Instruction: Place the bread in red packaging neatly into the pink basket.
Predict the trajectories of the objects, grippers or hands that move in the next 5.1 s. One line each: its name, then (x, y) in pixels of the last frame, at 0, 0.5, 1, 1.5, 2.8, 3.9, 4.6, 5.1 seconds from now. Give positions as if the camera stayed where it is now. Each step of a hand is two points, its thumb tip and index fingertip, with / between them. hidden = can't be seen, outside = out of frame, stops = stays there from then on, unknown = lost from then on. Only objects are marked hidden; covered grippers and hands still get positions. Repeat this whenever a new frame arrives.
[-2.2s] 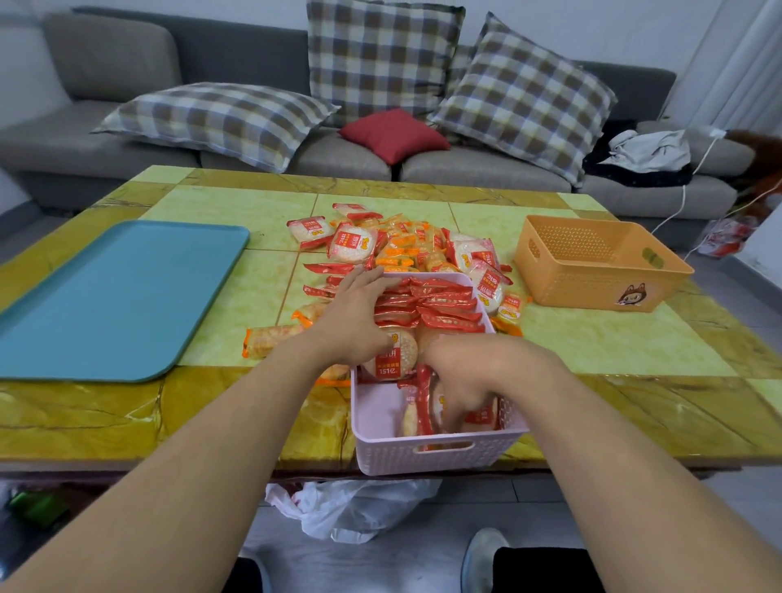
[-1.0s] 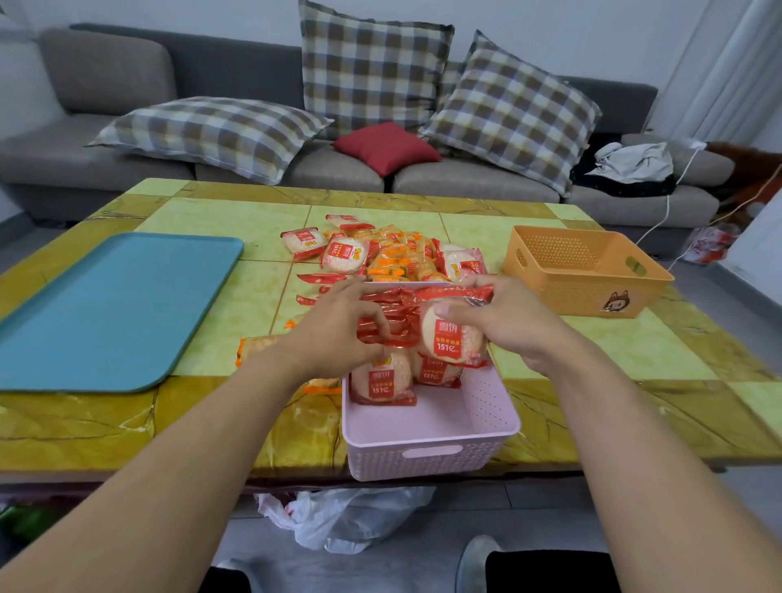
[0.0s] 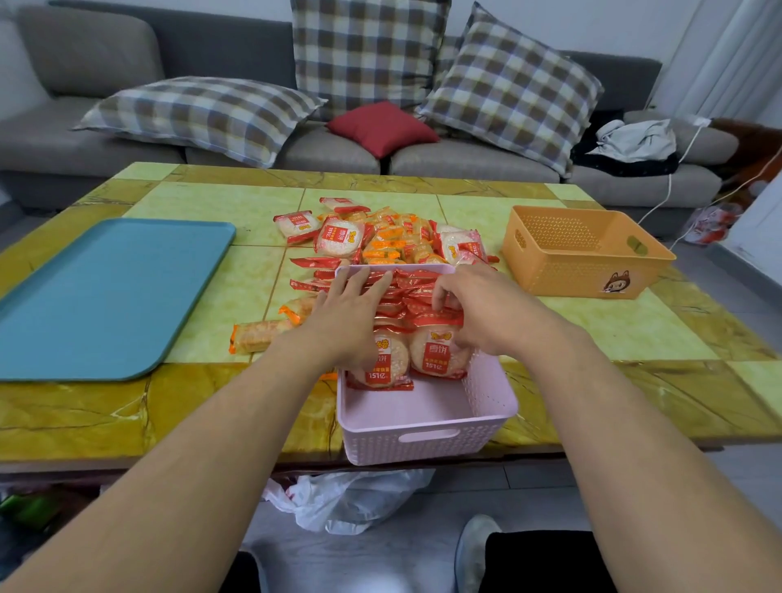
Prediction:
red-wrapped round bread: hidden hidden hidden hidden (372, 177) (325, 174) (315, 120) (365, 179)
red-wrapped round bread: hidden hidden hidden hidden (336, 258) (309, 227) (289, 191) (306, 212)
red-wrapped round bread: hidden hidden hidden hidden (376, 196) (331, 193) (316, 155) (373, 221)
left hand: (364, 355)/(385, 266) (361, 352)/(385, 266) (363, 349)/(386, 271) (295, 271)/(287, 236) (347, 257)/(318, 243) (312, 214)/(278, 229) (280, 153)/(298, 174) (304, 189)/(305, 221)
right hand: (448, 350)/(435, 310) (463, 326)/(436, 325) (443, 332)/(422, 336) (355, 236)/(348, 222) (370, 185)/(381, 188) (321, 181)/(336, 189) (319, 131)/(319, 150) (356, 198)/(348, 201)

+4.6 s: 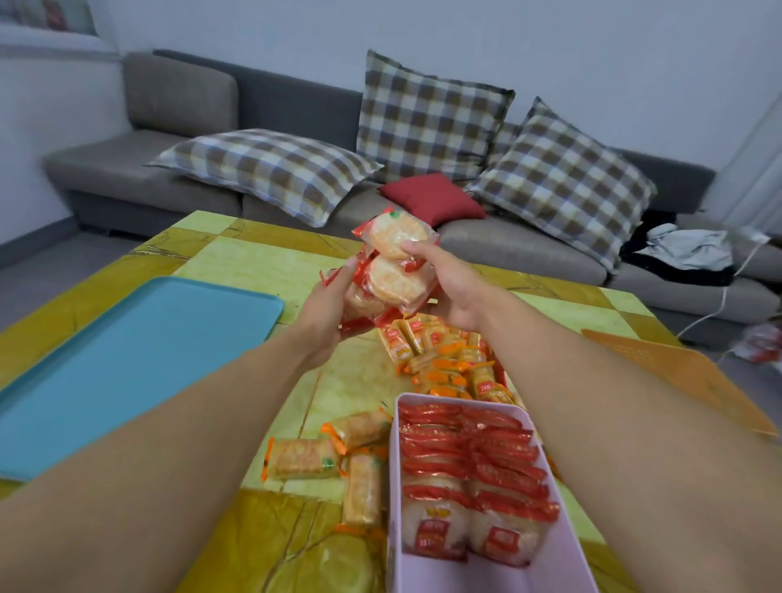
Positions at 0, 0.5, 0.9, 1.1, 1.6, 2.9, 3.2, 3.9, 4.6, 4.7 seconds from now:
red-wrapped round bread: (397, 234) (475, 356) (542, 421) (563, 432) (508, 416) (488, 539) outside (428, 550) outside outside
red-wrapped round bread: (354, 297) (375, 333) (405, 389) (424, 418) (426, 405) hidden (427, 429) (417, 406) (424, 424) (439, 445)
red-wrapped round bread: (398, 281) (468, 399) (513, 454) (543, 461) (498, 447) (523, 492) stops
left hand: (355, 261)/(366, 277) (381, 317)/(367, 335) (402, 367)/(357, 368) (424, 387)/(393, 388) (425, 373)/(407, 384) (439, 451)/(433, 419) (466, 510)/(458, 460) (402, 403)/(366, 363) (391, 387)/(382, 388) (405, 394)/(397, 395)
right hand: (400, 247)/(394, 261) (446, 356)/(431, 345) (502, 432)/(509, 390) (540, 420)/(544, 397) (499, 410)/(502, 383) (501, 493)/(500, 498) (482, 512)/(499, 468) (429, 510)/(449, 495) (433, 511)/(460, 483) (436, 516)/(459, 483)

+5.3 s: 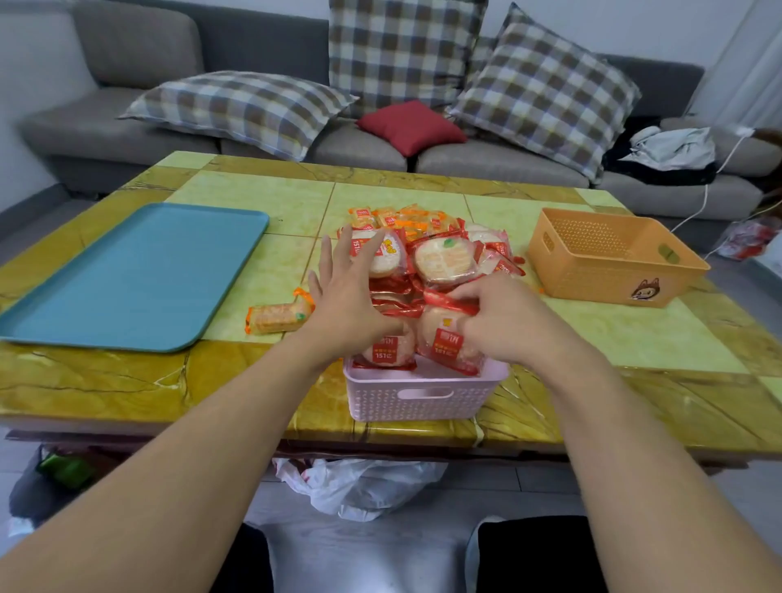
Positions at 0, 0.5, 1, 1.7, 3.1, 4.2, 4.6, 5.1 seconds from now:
red-wrapped round bread: (444, 258) (444, 258) (444, 258) (445, 259) (400, 322) (386, 351) stops
left hand: (409, 326)/(384, 227) (355, 329)/(373, 230) (358, 329)/(369, 230) (393, 335)/(375, 243) (411, 305)/(392, 294) (395, 333)/(382, 233) (378, 280)/(361, 228) (358, 245)/(345, 272)
right hand: (458, 323)/(437, 305) (456, 335)/(429, 322) (486, 311)/(465, 309) (462, 290)/(465, 239) (445, 250)/(442, 233) (421, 332)/(409, 319) (394, 336)/(415, 318) (409, 288)/(430, 296)

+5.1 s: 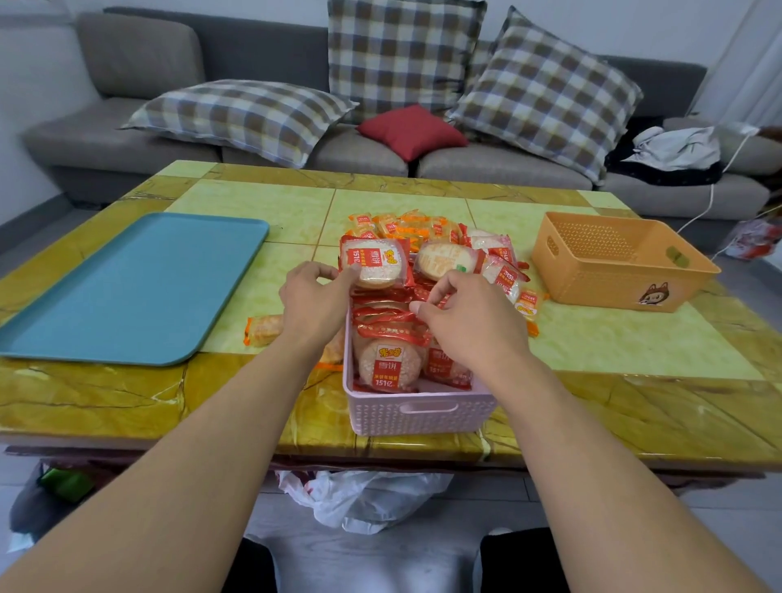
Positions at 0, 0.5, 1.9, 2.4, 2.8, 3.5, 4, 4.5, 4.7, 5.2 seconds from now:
red-wrapped round bread: (374, 262) (406, 259) (443, 359) (444, 361) (444, 361) (444, 361) (444, 361) (444, 361) hidden hidden
red-wrapped round bread: hidden (363, 258) (363, 258) (363, 258) (361, 255) (382, 262) (408, 309) (386, 367) stops
red-wrapped round bread: (446, 259) (446, 259) (446, 259) (446, 259) (430, 255) (462, 244) (480, 244) (460, 312) (455, 351) (446, 363)
left hand: (358, 254)/(345, 281) (379, 259)/(379, 277) (378, 350)/(384, 255) (400, 292)/(327, 248) (382, 270)/(327, 250) (390, 257)/(358, 226) (414, 298)/(407, 269) (407, 357)/(406, 277) (398, 375)/(403, 275) (380, 372)/(402, 273)
right hand: (411, 298)/(433, 306) (424, 250)/(427, 257) (463, 341)/(439, 324) (447, 278)/(456, 241) (430, 277)/(441, 237) (486, 247)/(471, 260) (483, 254)/(482, 243) (460, 297)/(461, 274) (452, 337)/(443, 318) (462, 357)/(444, 329)

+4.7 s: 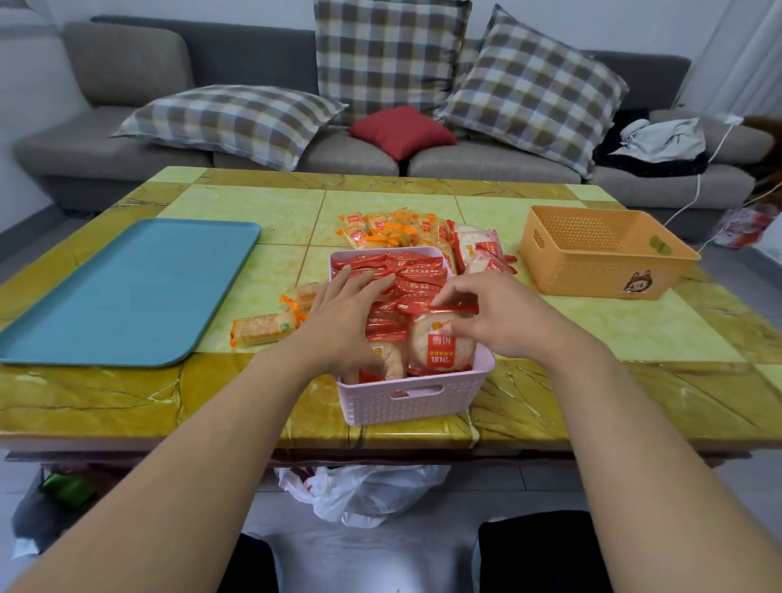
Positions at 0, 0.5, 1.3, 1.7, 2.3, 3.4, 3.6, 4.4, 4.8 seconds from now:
red-wrapped round bread: (440, 341) (434, 354) stops
red-wrapped round bread: (487, 265) (487, 265) (484, 276) (484, 278) (496, 271) (499, 279) (498, 262) (430, 255) (419, 273)
red-wrapped round bread: hidden hidden hidden hidden (508, 238) (514, 234) (512, 201) (343, 246) (345, 267)
red-wrapped round bread: (477, 243) (477, 243) (477, 243) (477, 243) (492, 240) (493, 244) (496, 228) (422, 276) (407, 291)
left hand: (388, 368)/(390, 271) (371, 366)/(390, 269) (423, 307)/(386, 248) (460, 242)/(457, 213) (464, 218)/(466, 209) (505, 245)/(486, 234) (503, 216)/(491, 193) (349, 257)/(332, 253) (354, 276)/(343, 266)
right hand: (438, 328)/(429, 310) (450, 348)/(431, 321) (489, 284)/(479, 265) (485, 273)/(505, 231) (484, 272)/(503, 263) (486, 273)/(504, 271) (482, 262)/(505, 261) (422, 230)/(437, 267) (408, 256)/(419, 269)

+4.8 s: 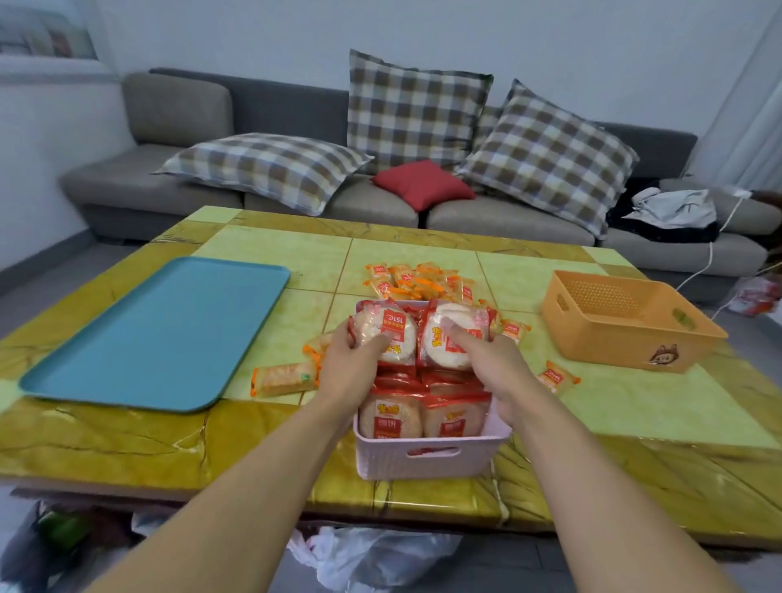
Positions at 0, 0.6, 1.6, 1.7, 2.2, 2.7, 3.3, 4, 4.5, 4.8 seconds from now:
red-wrapped round bread: (453, 337) (444, 326) (375, 402) (373, 403) (367, 399) (375, 406) hidden hidden hidden hidden
red-wrapped round bread: (386, 331) (361, 318) (322, 314) (323, 313) (329, 311) (362, 313) (387, 398) (370, 403) (381, 404) (389, 403)
red-wrapped round bread: (389, 361) hidden (370, 323) stops
red-wrapped round bread: (450, 362) (433, 325) stops
left hand: (388, 335)/(377, 323) (357, 314)/(314, 299) (317, 311)/(325, 323) (316, 311)/(326, 322) (323, 309)/(332, 315) (346, 305)/(369, 316) (326, 310)/(348, 333) (346, 315)/(353, 324) (377, 350)/(363, 314) (390, 358)/(379, 319)
right hand: (443, 320)/(450, 331) (440, 306)/(465, 319) (386, 398)/(397, 381) (383, 394)/(396, 381) (390, 386)/(400, 386) (370, 352)/(376, 339) (385, 390)/(374, 364) (383, 413)/(391, 377) (381, 396)/(383, 396) (452, 323)/(473, 324)

